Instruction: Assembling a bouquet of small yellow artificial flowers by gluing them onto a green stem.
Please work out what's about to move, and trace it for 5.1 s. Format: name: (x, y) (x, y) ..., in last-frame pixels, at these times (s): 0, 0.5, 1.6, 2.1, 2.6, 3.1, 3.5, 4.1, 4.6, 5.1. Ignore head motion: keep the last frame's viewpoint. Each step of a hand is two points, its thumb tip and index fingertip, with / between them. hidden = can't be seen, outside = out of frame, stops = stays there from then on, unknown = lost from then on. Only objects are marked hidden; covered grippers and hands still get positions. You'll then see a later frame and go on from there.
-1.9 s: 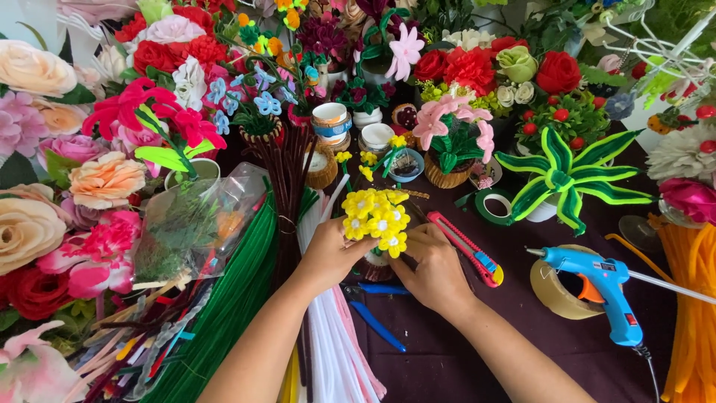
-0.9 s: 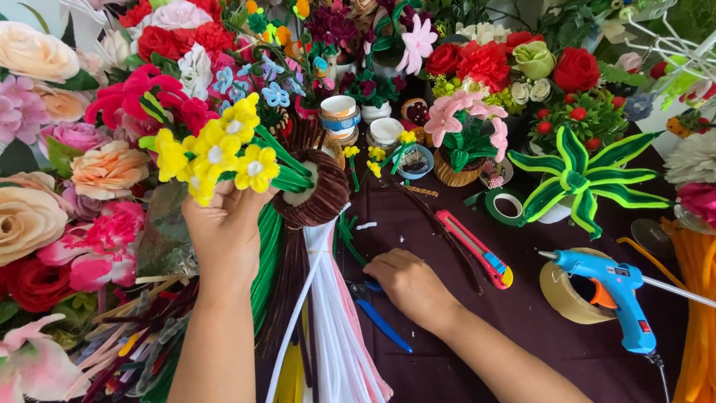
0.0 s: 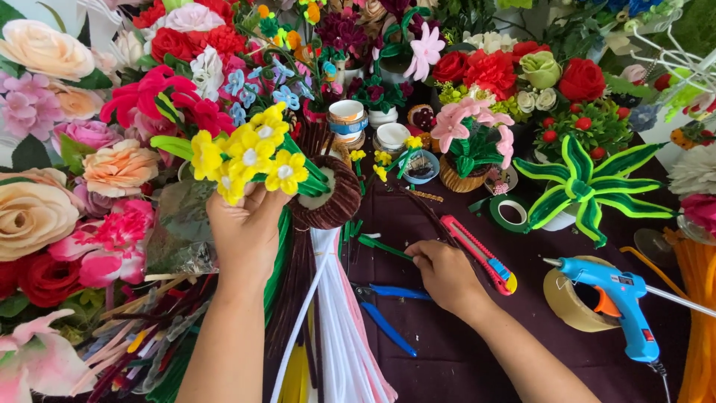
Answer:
brown pot of yellow flowers: (282, 170) (277, 169) (299, 176) (332, 193) (373, 219) (375, 223) (376, 225) (384, 227) stops
yellow flower with green stem: (409, 151) (409, 151) hidden (419, 164) (454, 216) (410, 252) (403, 254) (398, 252) stops
left hand: (287, 177)/(271, 149) (289, 180)/(267, 150) (308, 184)/(294, 154) (337, 198)/(331, 177) (381, 224)/(370, 218) (385, 232)/(373, 228) (388, 235)/(372, 232) (392, 243)/(379, 229) stops
right hand: (414, 258)/(407, 252) (423, 259)/(417, 255) (393, 152)/(391, 156) (413, 173)/(408, 173) (434, 232)/(432, 222) (397, 255)/(404, 258) (393, 258)/(403, 268) (386, 262)/(395, 262) stops

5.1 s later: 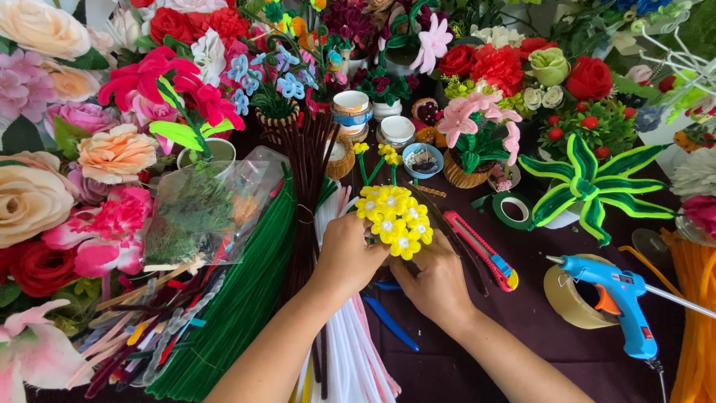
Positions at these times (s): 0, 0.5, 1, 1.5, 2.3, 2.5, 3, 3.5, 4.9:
brown pot of yellow flowers: (393, 224) (396, 225) (374, 210) (347, 197) (306, 186) (307, 188) (314, 192) (340, 196) (399, 219)
yellow flower with green stem: (384, 156) (384, 156) (384, 156) (384, 156) (384, 157) (385, 157) (386, 151) (411, 193) (497, 164)
left hand: (399, 242)/(383, 225) (398, 243)/(385, 226) (362, 218)/(360, 215) (344, 207)/(346, 198) (330, 184)/(332, 189) (330, 188)/(332, 188) (332, 194)/(333, 185) (343, 194)/(344, 189) (344, 244)/(344, 233)
right hand: (393, 255)/(400, 256) (394, 259)/(398, 254) (443, 221)/(439, 215) (388, 189)/(382, 188) (388, 181)/(386, 176) (391, 172)/(388, 170) (396, 171)/(396, 163) (413, 215)/(403, 219) (481, 213)/(480, 200)

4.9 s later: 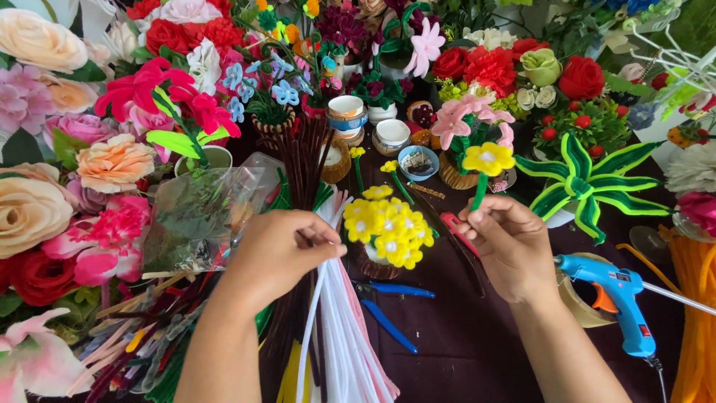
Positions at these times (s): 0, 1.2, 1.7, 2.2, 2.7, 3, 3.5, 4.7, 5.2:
brown pot of yellow flowers: (385, 235) (385, 235) (385, 235) (395, 229) (397, 215) (395, 213) (395, 217) (402, 221) (401, 221)
yellow flower with green stem: (486, 168) (414, 250) (533, 210) (531, 199) (425, 245) (413, 243) stops
left hand: (338, 251)/(338, 239) (431, 268)/(432, 261) (351, 266)/(348, 235) (389, 272)/(388, 217) (410, 260)/(379, 208) (415, 258)/(380, 209) (416, 257)/(378, 219) (411, 255)/(379, 228) (412, 255)/(378, 228)
right hand: (474, 215)/(473, 203) (426, 280)/(420, 267) (486, 232)/(493, 227) (486, 223)/(498, 218) (419, 254)/(421, 248) (416, 248)/(420, 245) (413, 248)/(418, 244) (411, 249)/(411, 242) (410, 249)/(411, 241)

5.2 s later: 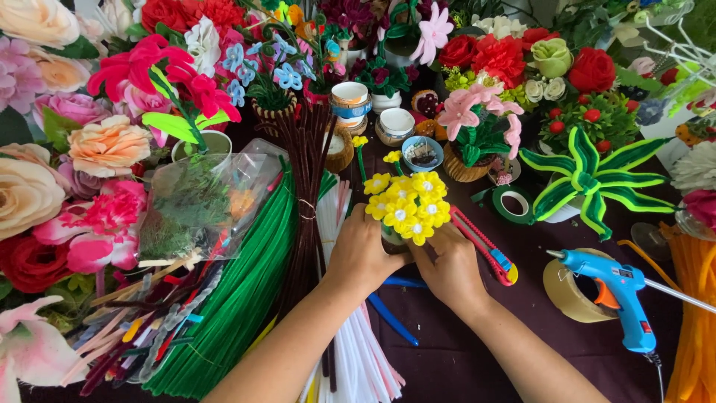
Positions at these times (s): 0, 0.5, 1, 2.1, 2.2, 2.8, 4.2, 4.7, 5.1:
brown pot of yellow flowers: (406, 210) (408, 212) (411, 216) (420, 218) (421, 218) (439, 215) (438, 217) (436, 215) (440, 221)
left hand: (415, 246)/(381, 218) (417, 246)/(383, 216) (412, 249)/(386, 214) (411, 250)/(387, 215) (414, 249)/(386, 214) (420, 255)/(387, 207) (408, 234)/(401, 200) (402, 231)/(395, 198) (398, 252)/(391, 209)
right hand: (413, 239)/(415, 232) (411, 239)/(412, 235) (412, 243)/(411, 238) (413, 240)/(416, 238) (414, 242)/(416, 240) (440, 245)/(457, 227) (407, 245)/(426, 240) (412, 232)/(417, 240) (405, 257)/(431, 232)

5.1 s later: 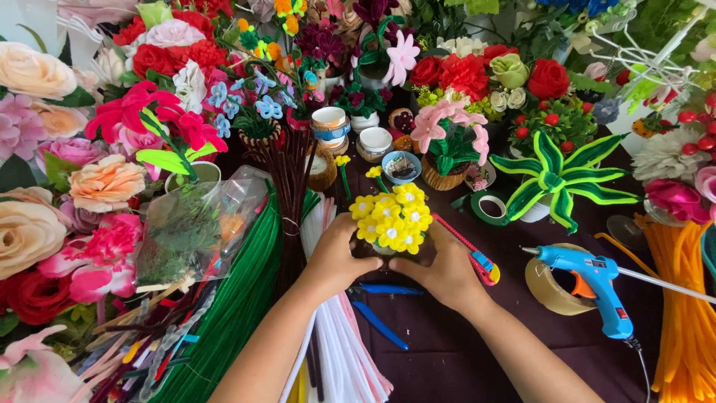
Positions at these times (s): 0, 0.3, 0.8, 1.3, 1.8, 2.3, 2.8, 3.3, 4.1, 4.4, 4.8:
brown pot of yellow flowers: (390, 222) (389, 221) (371, 215) (311, 176) (280, 172) (337, 184) (380, 204) (380, 208) (384, 211) (387, 214) (388, 217)
yellow flower with green stem: (377, 176) (377, 176) (377, 176) (377, 176) (375, 176) (417, 165) (421, 218) (408, 219) (408, 224) (410, 228) hidden
left hand: (381, 260)/(372, 220) (385, 259)/(372, 221) (400, 259)/(375, 205) (335, 228)/(310, 172) (315, 215)/(287, 175) (364, 239)/(332, 184) (399, 249)/(368, 202) (397, 251)/(369, 206) (394, 250)/(369, 217) (398, 252)/(369, 223) (401, 252)/(368, 223)
right hand: (390, 265)/(413, 238) (387, 274)/(407, 228) (415, 252)/(402, 198) (411, 227)/(409, 221) (396, 197)/(396, 204) (414, 197)/(413, 193) (397, 230)/(401, 231) (397, 232)/(406, 234) (393, 234)/(402, 237) (395, 236)/(406, 242) (399, 243)/(406, 245)

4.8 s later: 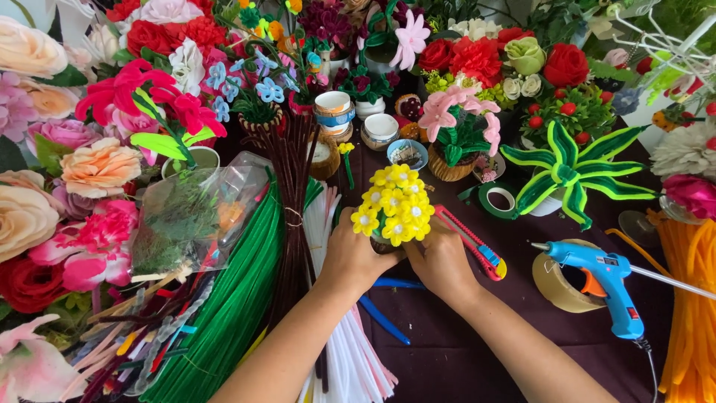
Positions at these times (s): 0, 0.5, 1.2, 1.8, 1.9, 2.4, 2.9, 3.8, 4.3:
left hand: (405, 247)/(372, 215) (406, 247)/(372, 215) (404, 246)/(372, 214) (403, 247)/(372, 214) (403, 248)/(372, 214) (403, 243)/(379, 204) (391, 263)/(382, 215) (389, 268)/(386, 217) (392, 270)/(389, 216)
right hand: (403, 236)/(410, 238) (402, 234)/(404, 229) (396, 241)/(405, 236) (396, 240)/(403, 236) (396, 240)/(404, 234) (398, 239)/(402, 240) (431, 225)/(432, 215) (438, 224)/(431, 220) (432, 207)/(445, 155)

